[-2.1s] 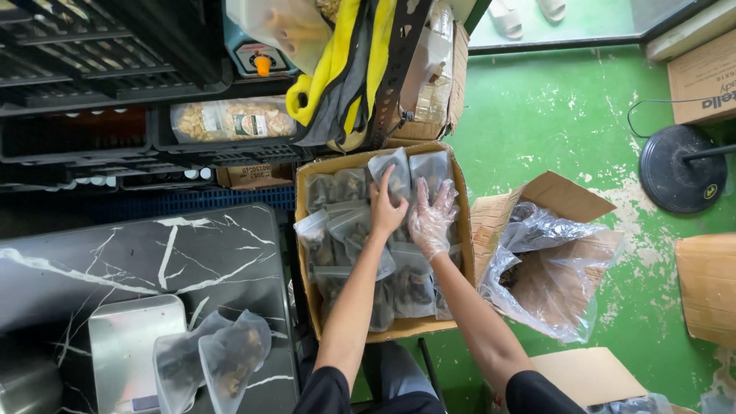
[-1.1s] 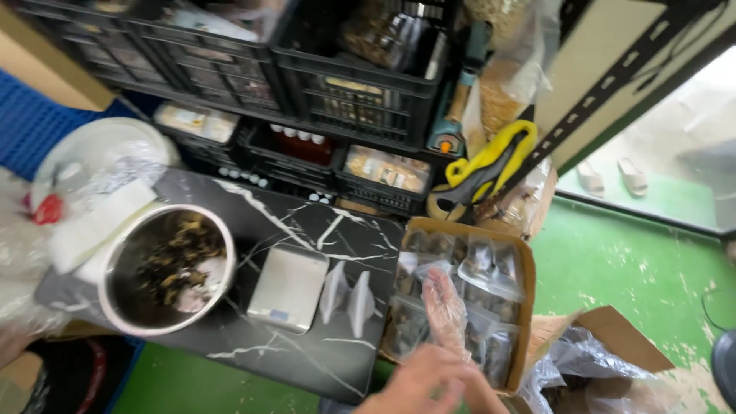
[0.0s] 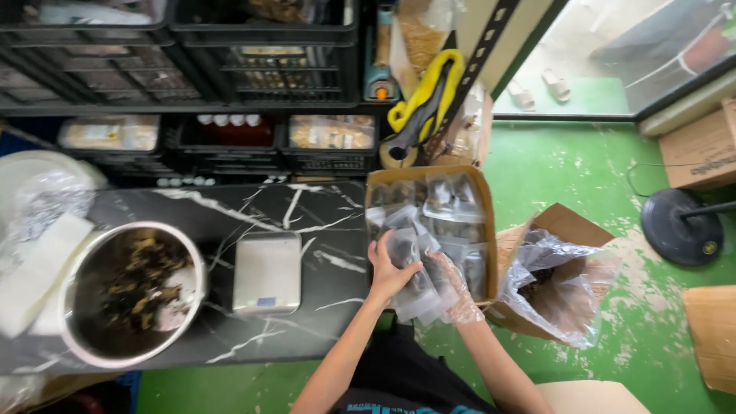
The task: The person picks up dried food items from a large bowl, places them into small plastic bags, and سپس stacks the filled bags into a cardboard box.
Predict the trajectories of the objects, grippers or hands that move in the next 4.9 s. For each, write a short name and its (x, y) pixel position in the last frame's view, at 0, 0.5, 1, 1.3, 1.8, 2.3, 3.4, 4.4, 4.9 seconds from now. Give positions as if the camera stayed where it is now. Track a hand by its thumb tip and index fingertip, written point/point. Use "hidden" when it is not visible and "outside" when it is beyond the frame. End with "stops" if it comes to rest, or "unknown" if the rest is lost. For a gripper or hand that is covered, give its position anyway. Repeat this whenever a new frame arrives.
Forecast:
filled translucent pouch: (408, 270) (394, 193) (390, 192) (396, 200) (396, 200) hidden hidden hidden hidden
filled translucent pouch: (435, 276) (423, 192) (417, 187) (421, 197) (421, 197) hidden hidden hidden hidden
left hand: (420, 258)/(395, 231) (408, 206)/(391, 177) (405, 215)/(395, 194) (411, 219)/(399, 200) (371, 323)/(381, 315) (91, 350)/(101, 342) outside outside outside
right hand: (431, 243)/(432, 242) (417, 198)/(428, 180) (411, 206)/(416, 188) (415, 213)/(423, 190) (388, 254)/(397, 280) (151, 303)/(154, 295) outside outside outside

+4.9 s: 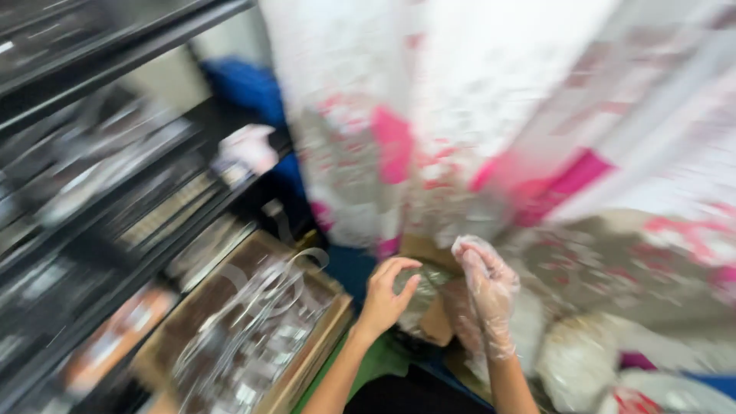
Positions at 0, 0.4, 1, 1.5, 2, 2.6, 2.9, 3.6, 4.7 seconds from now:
left hand: (417, 273)/(421, 265) (535, 312)/(534, 307) outside outside outside outside outside outside outside
right hand: (467, 251)/(466, 244) (624, 341)/(629, 343) outside outside outside outside outside outside outside

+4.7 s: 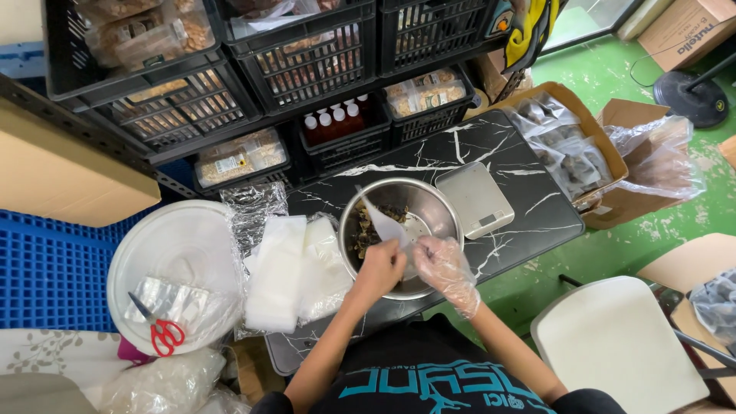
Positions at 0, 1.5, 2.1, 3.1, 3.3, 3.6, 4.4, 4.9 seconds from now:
frosted plastic pouch: (386, 224) (360, 231) (371, 224) (353, 222) (328, 213) (306, 222) (376, 206) (333, 212)
left hand: (401, 254)/(396, 267) (335, 220)/(313, 200) (343, 216)/(340, 216) (374, 241)/(351, 202) (380, 223)/(355, 187) (339, 227)/(284, 197) (400, 233)/(370, 174) (363, 224)/(318, 176)
right hand: (414, 249)/(420, 260) (395, 237)/(387, 223) (392, 228)/(388, 214) (369, 221)/(373, 218) (359, 210)/(362, 208) (375, 223)/(372, 199) (404, 196)/(390, 179) (371, 247)/(361, 234)

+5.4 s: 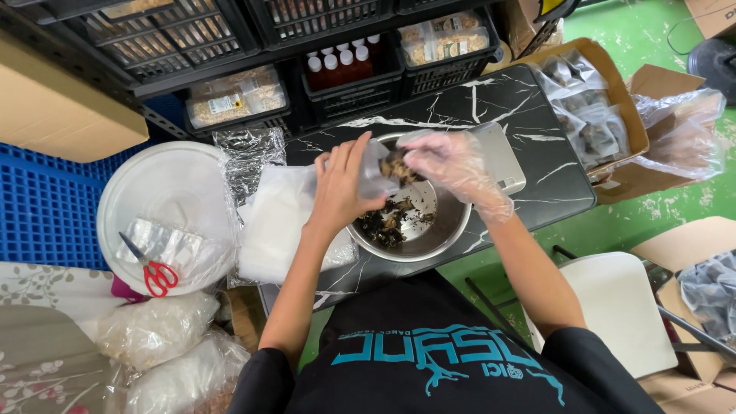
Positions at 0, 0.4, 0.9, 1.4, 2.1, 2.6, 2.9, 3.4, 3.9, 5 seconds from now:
frosted plastic pouch: (359, 173) (350, 170) (373, 169) (390, 170) (390, 168) (388, 175) (387, 179) (376, 176) (368, 175) (385, 173)
handful of dried mushrooms: (398, 168) (388, 174) hidden hidden (387, 169) (377, 171) (377, 176) (365, 168) (364, 168) (376, 164)
left hand: (381, 200)/(371, 136) (390, 191)/(395, 136) (412, 194)/(424, 139) (422, 199)/(442, 143) (358, 153)/(347, 130) (354, 163)/(344, 139) (355, 168)/(345, 142) (383, 176)/(381, 180) (375, 169)/(371, 165) (390, 165)/(395, 156)
right hand: (403, 160)/(404, 147) (412, 172)/(398, 156) (420, 180)/(416, 167) (446, 185)/(432, 168) (427, 177)/(410, 165) (411, 194)/(402, 178) (425, 191)/(400, 183) (415, 190)/(412, 175) (413, 181)/(392, 168) (428, 177)/(409, 168)

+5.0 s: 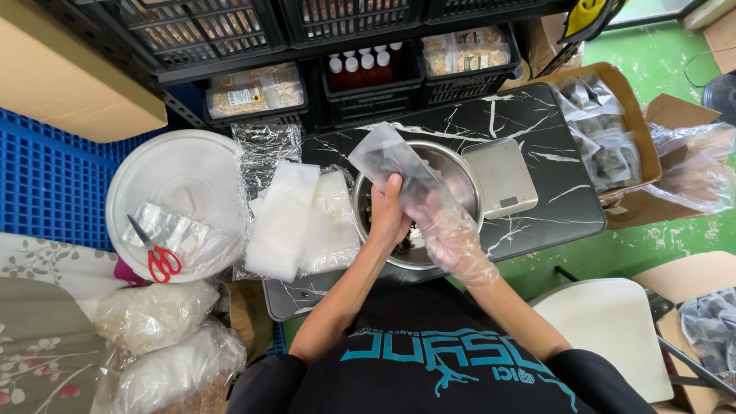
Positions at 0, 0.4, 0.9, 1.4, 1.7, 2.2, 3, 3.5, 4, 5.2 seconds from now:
frosted plastic pouch: (401, 176) (400, 167) (398, 160) (386, 173) (386, 177) (385, 200) (352, 186) (362, 196) (386, 202) (394, 192)
handful of dried mushrooms: (394, 167) (386, 152) (393, 160) (394, 169) (395, 174) (397, 209) (360, 198) (357, 211) (373, 218) hidden
small clump of dried mushrooms: hidden hidden hidden hidden hidden hidden (410, 200) (412, 166) (417, 167) hidden
left hand: (409, 169)/(414, 160) (403, 163)/(400, 160) (412, 167)/(414, 163) (421, 206)/(420, 145) (411, 201)/(392, 156) (345, 172)/(404, 151) (329, 153)/(370, 147) (353, 157)/(373, 163) (402, 160)/(407, 167) (429, 177)/(432, 166)
right hand: (443, 184)/(425, 173) (447, 177)/(422, 172) (432, 166)/(409, 151) (429, 166)/(423, 160) (437, 153)/(424, 152) (421, 212)/(428, 207) (407, 214)/(400, 197) (409, 183)/(409, 159) (421, 184)/(406, 165) (422, 167)/(400, 177)

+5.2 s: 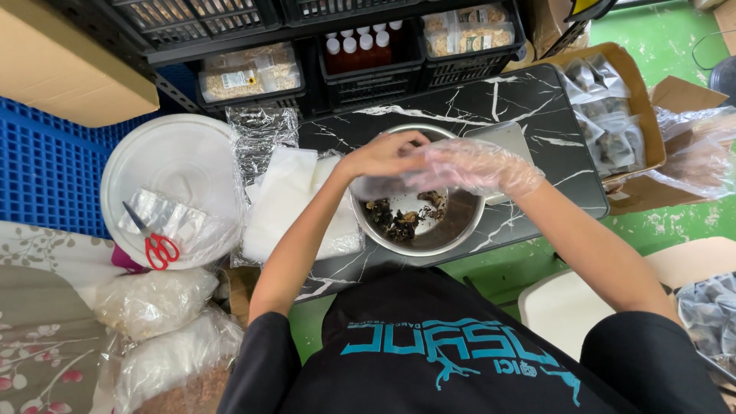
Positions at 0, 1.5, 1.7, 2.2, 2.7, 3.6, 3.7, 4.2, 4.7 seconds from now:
frosted plastic pouch: (393, 178) (494, 138) (487, 142) (519, 129) stops
left hand: (431, 163)/(433, 151) (422, 145)/(409, 130) (384, 171)/(379, 162) (393, 175)/(393, 169) (401, 175)/(404, 171) (361, 199)/(364, 192) (360, 201)/(362, 195) (359, 204)/(361, 196) (366, 203)/(369, 196)
right hand: (424, 152)/(400, 162) (502, 141)/(507, 139) (509, 141)/(518, 142) (566, 110)/(562, 111) (420, 221)/(410, 207) (411, 220)/(395, 210) (408, 211)/(407, 211) (403, 213)/(396, 210) (415, 204)/(403, 197)

